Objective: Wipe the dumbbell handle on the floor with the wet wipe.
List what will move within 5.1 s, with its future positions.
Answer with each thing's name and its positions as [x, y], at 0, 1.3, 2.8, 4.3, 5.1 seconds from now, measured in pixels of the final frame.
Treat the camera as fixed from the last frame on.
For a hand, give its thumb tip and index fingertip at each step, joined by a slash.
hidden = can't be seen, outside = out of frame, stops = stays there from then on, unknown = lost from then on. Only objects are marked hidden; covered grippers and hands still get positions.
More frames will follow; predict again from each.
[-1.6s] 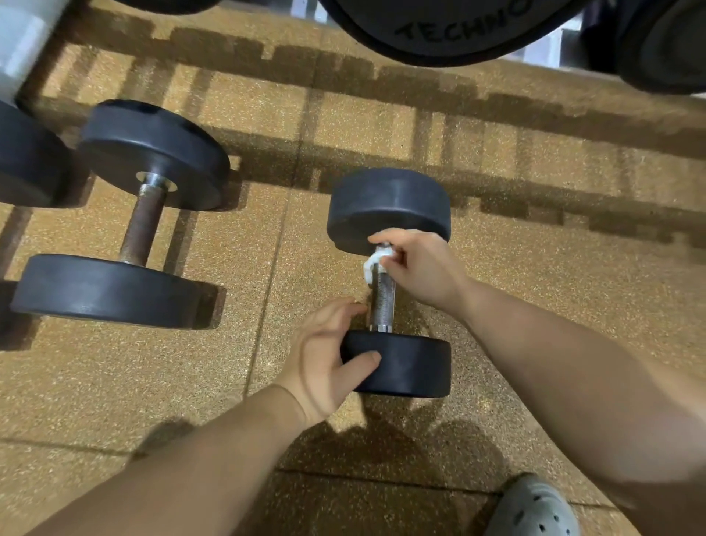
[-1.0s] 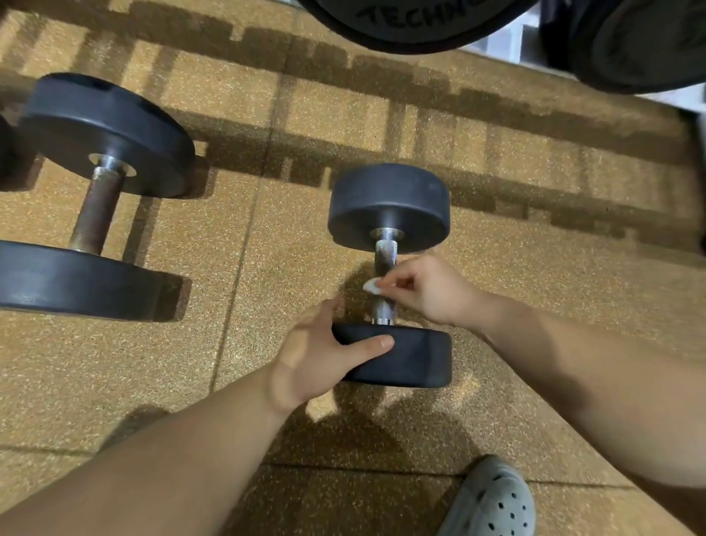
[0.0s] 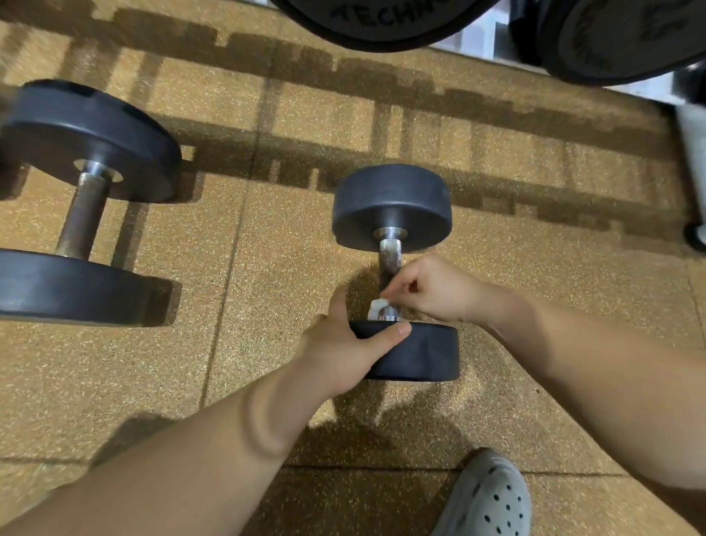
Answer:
white wet wipe: [378, 307] [391, 290] [394, 290] [349, 253] [151, 230]
small black dumbbell with chrome handle: [389, 280] [402, 281] [403, 282] [338, 277] [300, 270]
left hand: [412, 324]/[342, 281] [424, 336]/[382, 293] [424, 338]/[378, 297] [334, 304]/[286, 262] [68, 239]/[56, 213]
right hand: [387, 299]/[383, 299] [407, 291]/[397, 283] [398, 307]/[396, 301] [350, 253]/[354, 254] [154, 221]/[164, 219]

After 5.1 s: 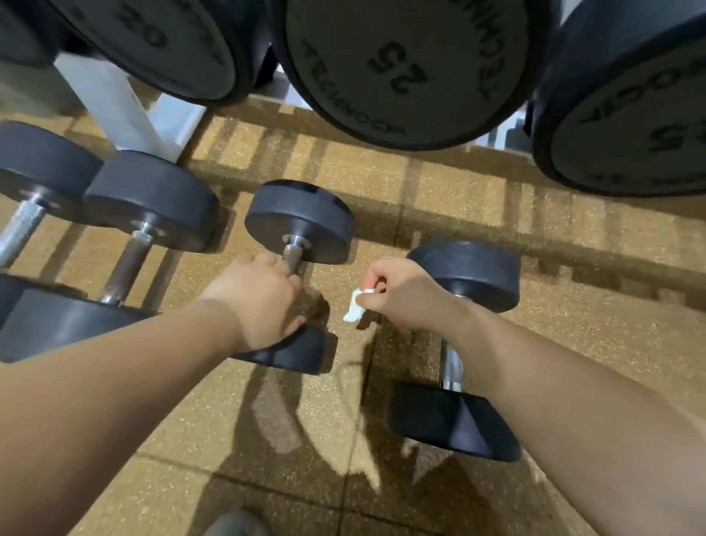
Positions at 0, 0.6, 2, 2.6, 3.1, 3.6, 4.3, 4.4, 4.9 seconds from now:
white wet wipe: [357, 305] [330, 263] [284, 256] [280, 254] [264, 256] [256, 276] [272, 249] [271, 252] [261, 274]
small black dumbbell with rusty handle: [287, 279] [284, 272] [272, 279] [270, 281] [265, 279] [261, 277] [262, 278] [262, 277] [255, 273]
left hand: [307, 310]/[291, 285] [284, 301]/[249, 294] [245, 282]/[244, 287] [245, 287]/[244, 280] [214, 290]/[226, 282] [211, 288]/[230, 284] [217, 279]/[224, 284] [241, 274]/[240, 284] [227, 274]/[229, 276]
right hand: [359, 297]/[369, 297] [329, 251]/[329, 251] [283, 256]/[281, 255] [278, 256]/[278, 262] [261, 262]/[260, 260] [258, 279]/[256, 281] [271, 248]/[270, 250] [271, 257]/[268, 255] [262, 276]/[265, 276]

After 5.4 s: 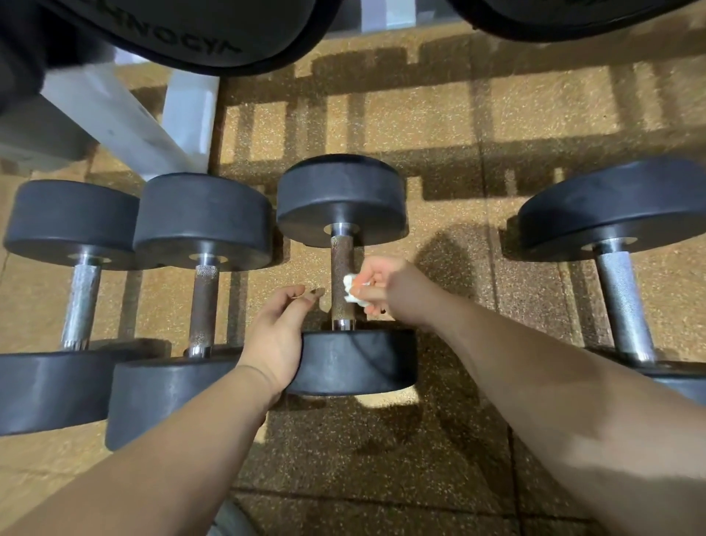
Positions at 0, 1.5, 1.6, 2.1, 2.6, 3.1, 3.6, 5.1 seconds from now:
white wet wipe: [353, 290] [338, 249] [342, 248] [373, 262] [395, 279] [426, 244] [431, 242] [412, 281]
small black dumbbell with rusty handle: [343, 280] [339, 282] [342, 282] [371, 284] [398, 281] [432, 279] [442, 282] [406, 280]
left hand: [311, 291]/[314, 290] [305, 295]/[304, 288] [311, 294]/[310, 290] [325, 291]/[326, 318] [382, 298]/[361, 301] [458, 345]/[400, 301] [486, 350]/[412, 307] [452, 317]/[394, 276]
right hand: [352, 292]/[357, 292] [337, 249]/[345, 254] [340, 245]/[345, 251] [367, 263]/[364, 259] [400, 275]/[393, 273] [427, 242]/[423, 241] [430, 239]/[430, 243] [413, 281]/[407, 279]

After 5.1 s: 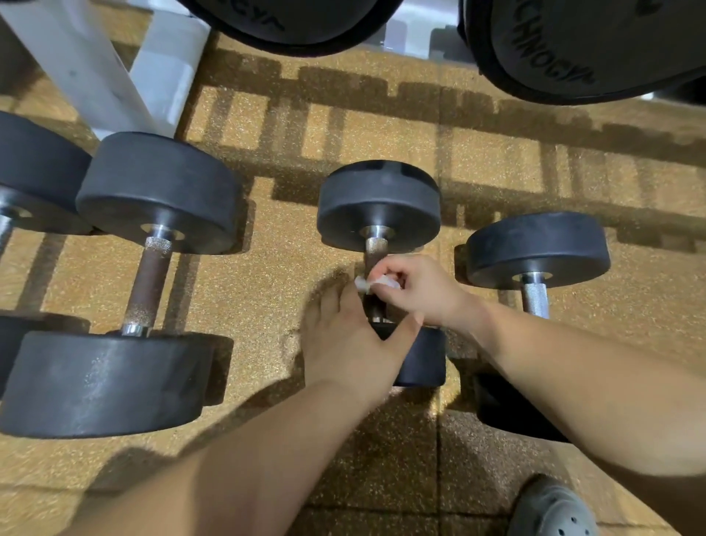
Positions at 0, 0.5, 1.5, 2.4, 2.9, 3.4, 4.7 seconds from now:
white wet wipe: [375, 284] [339, 271] [319, 275] [304, 275] [305, 245] [306, 246] [160, 259]
small black dumbbell with rusty handle: [376, 279] [339, 277] [305, 273] [297, 274] [299, 274] [305, 276] [321, 271]
left hand: [417, 314]/[362, 276] [320, 312]/[290, 275] [300, 298]/[281, 271] [280, 298]/[272, 270] [286, 299]/[271, 269] [298, 300]/[276, 270] [130, 305]/[108, 307]
right hand: [376, 284]/[371, 281] [345, 283]/[357, 286] [314, 276]/[321, 278] [305, 281]/[307, 280] [303, 248]/[299, 248] [298, 238]/[294, 239] [157, 259]/[156, 264]

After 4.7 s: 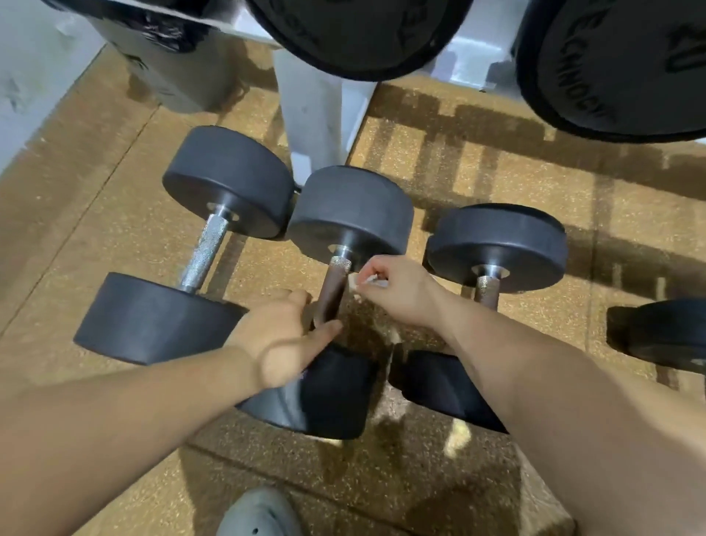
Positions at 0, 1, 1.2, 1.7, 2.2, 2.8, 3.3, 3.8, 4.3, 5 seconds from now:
white wet wipe: [360, 283] [349, 286] [343, 289] [328, 278] [325, 267] [313, 294] [325, 311] [323, 310] [325, 297] [318, 305]
large black dumbbell with rusty handle: [331, 295] [336, 292] [327, 297] [318, 304] [310, 301] stops
left hand: [339, 321]/[307, 315] [339, 315]/[306, 294] [328, 306]/[299, 283] [305, 345]/[287, 298] [296, 343]/[285, 295] [301, 346]/[292, 307] stops
right hand: [356, 282]/[358, 287] [355, 280]/[350, 282] [346, 290]/[343, 290] [323, 273]/[321, 272] [325, 260]/[330, 270] [309, 307]/[312, 311] [317, 309]/[310, 297] [329, 308]/[310, 302] [327, 297]/[316, 289] [317, 307]/[318, 311]

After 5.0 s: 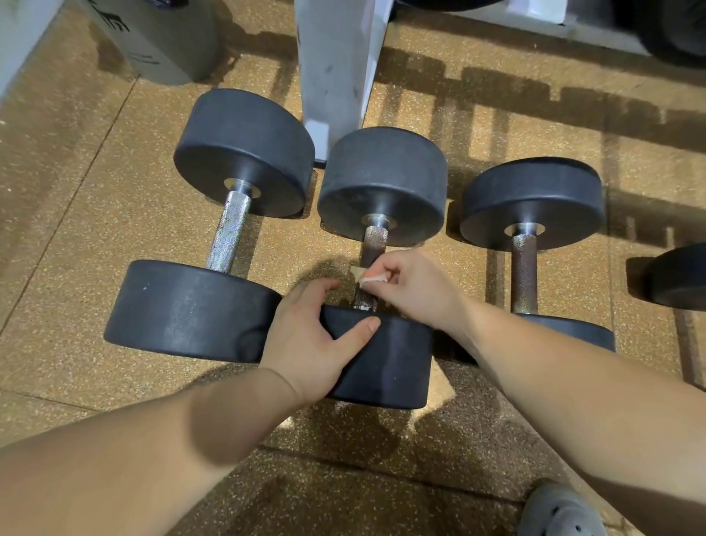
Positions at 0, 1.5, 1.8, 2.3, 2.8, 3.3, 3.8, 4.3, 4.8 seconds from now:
white wet wipe: [366, 277] [370, 243] [366, 291] [373, 263] [391, 251] [391, 259] [385, 269] [392, 250] [368, 257]
large black dumbbell with rusty handle: [371, 269] [370, 269] [371, 267] [376, 269] [392, 274] [397, 275] [396, 273] [382, 273] [364, 265]
left hand: [371, 318]/[342, 282] [372, 316]/[343, 280] [368, 317]/[342, 280] [387, 318]/[349, 278] [403, 333]/[361, 275] [419, 339]/[375, 281] [410, 336]/[372, 278] [409, 309]/[376, 269] [374, 320]/[340, 272]
right hand: [365, 280]/[367, 283] [376, 233]/[369, 229] [364, 285]/[361, 289] [374, 264]/[372, 264] [400, 247]/[388, 240] [400, 254]/[388, 260] [394, 281]/[384, 284] [376, 252]/[386, 246] [368, 254]/[365, 258]

